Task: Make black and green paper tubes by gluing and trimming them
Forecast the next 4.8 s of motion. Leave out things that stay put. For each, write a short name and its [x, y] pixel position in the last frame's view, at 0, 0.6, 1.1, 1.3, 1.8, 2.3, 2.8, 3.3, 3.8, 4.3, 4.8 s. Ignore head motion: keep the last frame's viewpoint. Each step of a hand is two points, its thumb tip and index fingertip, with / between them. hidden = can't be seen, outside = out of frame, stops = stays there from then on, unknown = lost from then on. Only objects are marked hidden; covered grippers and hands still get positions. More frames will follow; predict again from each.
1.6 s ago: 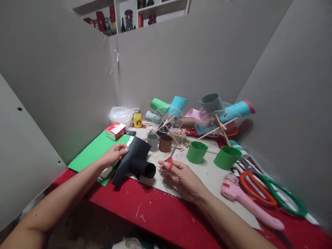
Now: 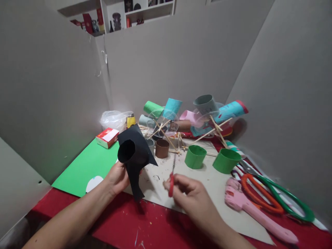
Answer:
black paper tube: [132, 154] [136, 155] [146, 158] [147, 160] [144, 158] [144, 159] [145, 159] [144, 160] [144, 162] stops
black paper sheet: [140, 151] [139, 152] [141, 156] [141, 156] [142, 157] [143, 158] [141, 156] [144, 155] [143, 151] stops
small red scissors: [172, 180] [157, 190] [162, 184] [164, 184] [165, 183] stops
left hand: [133, 154]/[138, 157] [133, 156]/[138, 159] [144, 163]/[148, 167] [145, 165]/[151, 168] [142, 165]/[150, 167] [144, 165]/[151, 168] [142, 165]/[149, 171] [144, 166]/[150, 169] [142, 161]/[143, 159] [143, 162]/[144, 160] [143, 165]/[143, 162]
right hand: [163, 184]/[173, 195] [148, 195]/[158, 205] [154, 187]/[160, 202] [156, 186]/[162, 201] [157, 184]/[166, 200] [157, 185]/[167, 201] [157, 185]/[165, 200] [159, 186]/[174, 201] [158, 186]/[174, 203] [159, 186]/[177, 201] [159, 187]/[177, 202]

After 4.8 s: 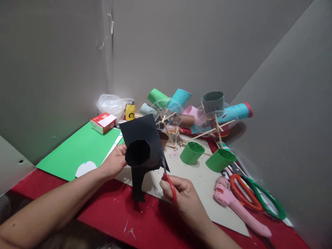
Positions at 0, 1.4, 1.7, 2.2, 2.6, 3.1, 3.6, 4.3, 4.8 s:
black paper tube: [142, 153] [137, 155] [143, 151] [145, 150] [142, 146] [139, 150] [141, 156] [138, 159] [138, 158]
black paper sheet: [144, 139] [146, 139] [154, 141] [164, 136] [163, 133] [159, 134] [161, 137] stops
small red scissors: [166, 177] [164, 181] [166, 174] [168, 175] [162, 176] stops
left hand: [144, 155]/[142, 152] [141, 156]/[135, 153] [126, 134]/[127, 135] [144, 160]/[153, 167] [140, 153]/[143, 158] [141, 156]/[146, 151] [144, 158]/[148, 151] [144, 153]/[141, 143] [144, 158]/[140, 151]
right hand: [158, 180]/[173, 195] [156, 185]/[171, 201] [160, 177]/[172, 194] [160, 175]/[169, 193] [153, 179]/[163, 195] [151, 178]/[162, 194] [153, 180]/[162, 196] stops

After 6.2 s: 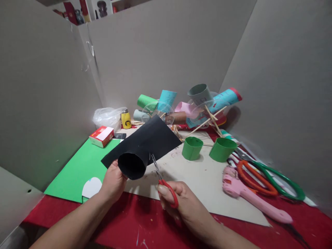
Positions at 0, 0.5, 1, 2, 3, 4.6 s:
black paper sheet: [149, 143] [153, 147] [155, 147] [155, 149] [159, 153] [158, 157]
left hand: [136, 161]/[136, 161] [138, 163]/[136, 164] [136, 160]/[136, 156] [138, 167]/[135, 168] [139, 167]/[138, 171] [139, 162]/[138, 157]
right hand: [157, 184]/[167, 209] [158, 181]/[164, 207] [153, 190]/[172, 206] [158, 180]/[167, 208] [159, 179]/[168, 206] [159, 181]/[175, 200]

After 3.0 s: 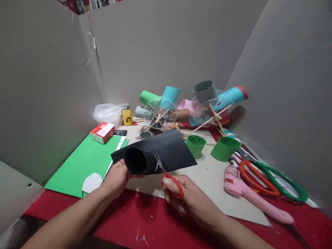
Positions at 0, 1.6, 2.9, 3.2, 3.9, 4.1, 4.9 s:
black paper tube: [140, 160] [138, 160] [136, 162] [137, 163] [141, 156] [143, 154] [140, 157]
black paper sheet: [161, 151] [161, 154] [158, 157] [160, 161] [162, 160] [165, 157] [165, 156]
left hand: [141, 164]/[139, 168] [141, 159]/[140, 154] [139, 160]/[136, 159] [143, 162]/[141, 163] [137, 155]/[137, 157] [138, 157]/[140, 157] [141, 159]/[142, 154]
right hand: [161, 176]/[169, 203] [161, 179]/[177, 198] [166, 175]/[173, 205] [161, 179]/[170, 207] [159, 180]/[175, 198] [160, 175]/[173, 195] [156, 182]/[173, 197]

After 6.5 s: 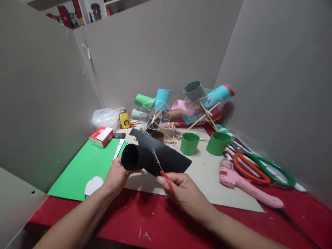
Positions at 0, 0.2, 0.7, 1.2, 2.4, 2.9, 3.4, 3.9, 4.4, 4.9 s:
black paper tube: [135, 157] [134, 160] [133, 162] [134, 163] [130, 164] [132, 167] [137, 173] [142, 167] [136, 168] [134, 170]
left hand: [141, 160]/[141, 156] [143, 162]/[142, 159] [140, 161]/[140, 156] [138, 161]/[139, 154] [136, 163]/[139, 155] [136, 162]/[140, 157] [139, 164]/[140, 164] [145, 166]/[148, 163] [140, 162]/[142, 159] [139, 168]/[137, 163]
right hand: [156, 177]/[171, 193] [157, 177]/[171, 197] [158, 178]/[177, 193] [156, 180]/[174, 199] [155, 185]/[175, 199] [155, 185]/[177, 197] [154, 185]/[170, 204] [157, 176]/[173, 194] [156, 181]/[172, 199] [159, 185]/[176, 199]

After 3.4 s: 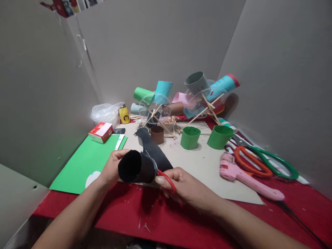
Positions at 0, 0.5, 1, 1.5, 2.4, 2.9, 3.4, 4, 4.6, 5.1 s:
black paper tube: [136, 167] [141, 162] [135, 163] [133, 165] [134, 166] [133, 170] [130, 148] [144, 152] [155, 150] [168, 153]
black paper sheet: [155, 152] [162, 151] [158, 147] [158, 147] [159, 150] [162, 157] [166, 156] [169, 183] stops
small red scissors: [161, 174] [166, 169] [162, 172] [165, 172] [168, 174] [175, 176] [184, 151] [182, 151] [198, 148] [187, 158]
left hand: [138, 159]/[139, 158] [144, 161]/[147, 158] [139, 157]/[141, 154] [138, 163]/[136, 158] [136, 166]/[137, 158] [139, 171]/[138, 164] [131, 155]/[133, 158] [143, 157]/[142, 160] [147, 150]/[145, 154] [152, 149]/[153, 157]
right hand: [153, 179]/[169, 197] [156, 170]/[172, 188] [155, 176]/[172, 193] [158, 180]/[175, 192] [162, 188]/[183, 191] [171, 189]/[196, 190] [177, 154]/[177, 168] [172, 153]/[162, 153] [180, 154]/[179, 143] [176, 161]/[173, 147]

